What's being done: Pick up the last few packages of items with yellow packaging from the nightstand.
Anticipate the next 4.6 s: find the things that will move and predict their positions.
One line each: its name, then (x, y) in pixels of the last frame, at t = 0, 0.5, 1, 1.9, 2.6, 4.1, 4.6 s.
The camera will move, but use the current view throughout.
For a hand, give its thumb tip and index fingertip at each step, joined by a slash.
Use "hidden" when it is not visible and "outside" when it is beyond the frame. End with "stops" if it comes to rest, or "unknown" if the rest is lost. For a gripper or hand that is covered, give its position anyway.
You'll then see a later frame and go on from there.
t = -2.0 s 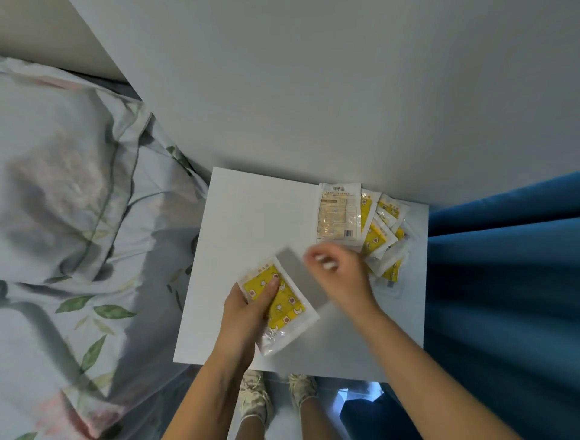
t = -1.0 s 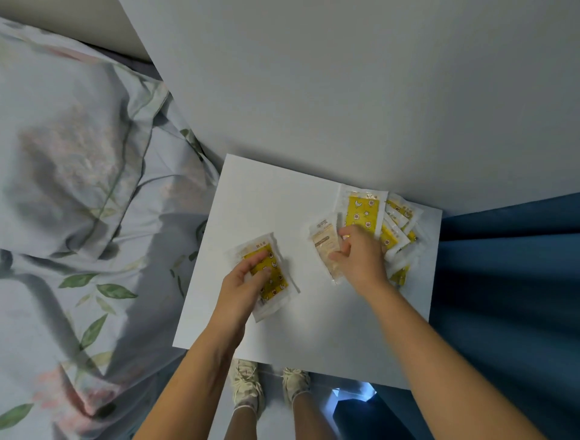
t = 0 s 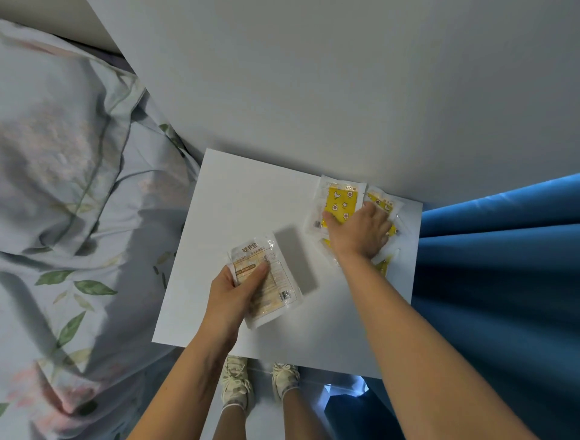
packet with beige printed back: (264, 280) (256, 291) (256, 293) (211, 349) hidden hidden hidden
bunch of yellow patterned packets: (340, 205) (350, 227) (344, 236) (353, 348) hidden hidden hidden
left hand: (265, 266)/(265, 262) (258, 277)/(260, 273) (256, 277)/(259, 272) (214, 327)/(217, 308) unknown
right hand: (328, 212)/(368, 207) (348, 223)/(351, 226) (333, 235)/(346, 246) (328, 307)/(364, 240) unknown

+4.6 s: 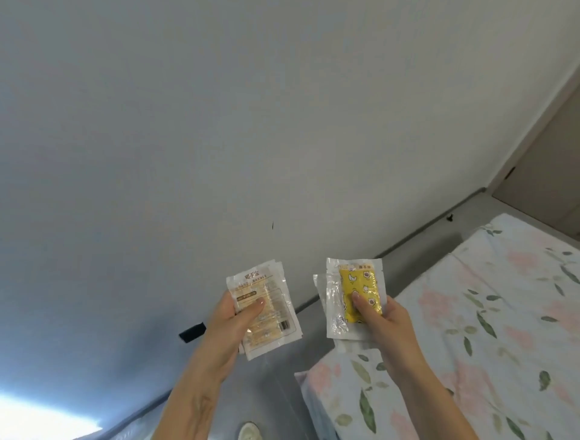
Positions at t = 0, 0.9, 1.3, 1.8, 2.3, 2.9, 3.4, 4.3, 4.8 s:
packet with beige printed back: (263, 309) (361, 171) (437, 146) (487, 123) (526, 102) (556, 97) outside outside hidden
bunch of yellow patterned packets: (356, 297) (412, 181) (485, 148) (532, 129) (574, 100) outside outside outside outside
left hand: (263, 304)/(262, 289) (362, 167)/(364, 161) (439, 142)/(441, 138) (490, 119)/(491, 117) (530, 98)/(531, 98) (558, 94)/(560, 93) outside outside outside
right hand: (353, 295)/(347, 296) (410, 180)/(407, 184) (483, 152)/(478, 156) (530, 134)/(526, 137) (572, 106)/(567, 108) outside outside outside outside

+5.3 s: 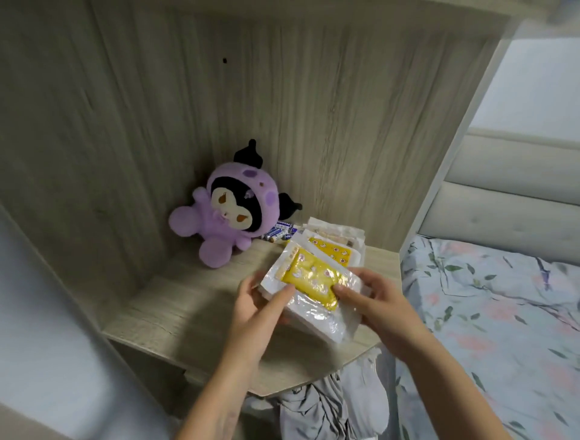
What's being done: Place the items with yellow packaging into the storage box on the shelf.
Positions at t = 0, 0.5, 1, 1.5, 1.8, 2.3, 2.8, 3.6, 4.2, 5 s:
left hand: (297, 285)/(279, 271) (301, 269)/(283, 261) (291, 264)/(284, 258) (401, 278)/(405, 273) outside unknown
right hand: (334, 292)/(331, 276) (327, 275)/(333, 269) (325, 277)/(335, 282) (466, 379)/(457, 370) outside unknown

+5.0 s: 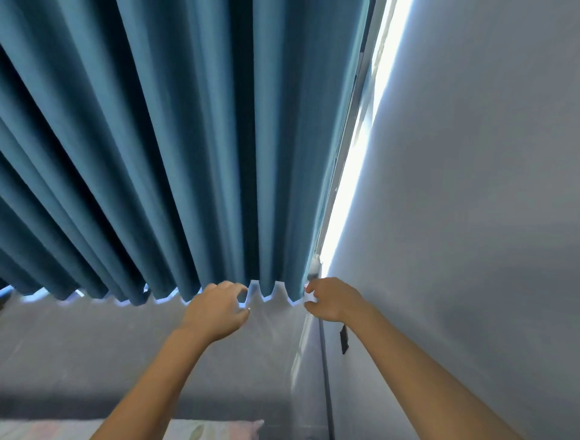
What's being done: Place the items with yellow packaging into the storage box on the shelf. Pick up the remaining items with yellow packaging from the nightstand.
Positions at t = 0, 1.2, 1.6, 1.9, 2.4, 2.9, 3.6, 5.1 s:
left hand: (248, 304)/(247, 285) (23, 224)/(11, 223) outside outside outside outside outside outside
right hand: (310, 302)/(309, 295) (74, 187)/(75, 190) outside outside outside outside outside outside

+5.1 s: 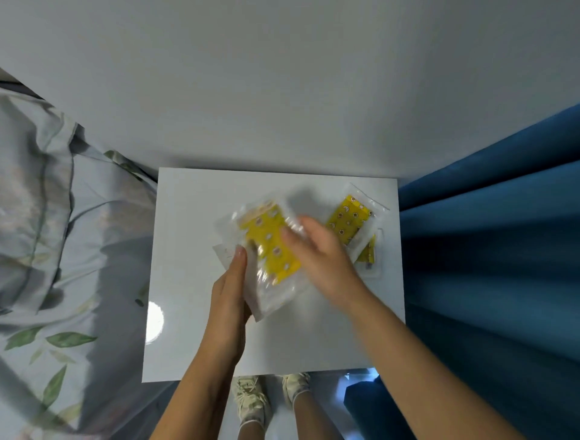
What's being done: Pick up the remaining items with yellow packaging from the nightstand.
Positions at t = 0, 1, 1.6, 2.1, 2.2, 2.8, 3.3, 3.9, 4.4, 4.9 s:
pair of yellow patterned packets: (267, 247) (228, 306) (212, 310) (212, 313) (213, 316) (190, 329) hidden hidden hidden hidden
yellow patterned packet: (350, 220) (349, 193) (317, 244) (309, 247) (309, 249) (280, 282) hidden hidden hidden hidden
yellow patterned packet: (367, 252) (367, 252) (356, 228) (310, 204) (320, 206) (309, 237) hidden hidden hidden hidden
left hand: (256, 244)/(276, 256) (228, 285)/(236, 293) (212, 293)/(221, 298) (211, 294)/(221, 299) (213, 295)/(223, 299) (202, 319)/(201, 316) unknown
right hand: (278, 228)/(278, 236) (338, 183)/(345, 192) (314, 226)/(342, 233) (308, 241)/(316, 233) (308, 242)/(317, 229) (281, 260)/(310, 220) unknown

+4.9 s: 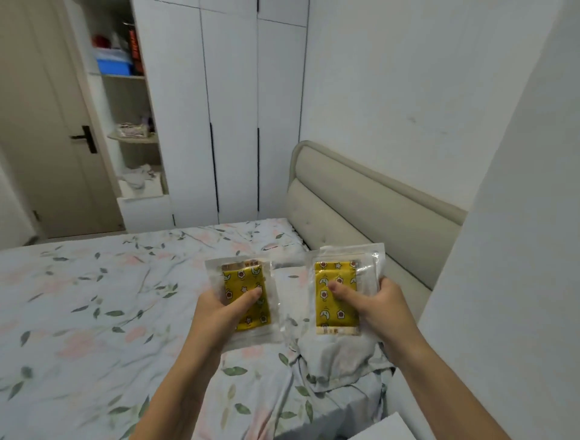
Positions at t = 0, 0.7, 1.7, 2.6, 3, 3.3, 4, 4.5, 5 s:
pair of yellow patterned packets: (246, 298) outside hidden hidden outside outside outside outside outside
yellow patterned packet: (337, 294) outside hidden outside outside outside outside outside outside
yellow patterned packet: (365, 272) outside hidden outside outside outside outside outside outside
left hand: (259, 289)/(256, 282) outside unknown
right hand: (332, 288)/(338, 278) outside unknown

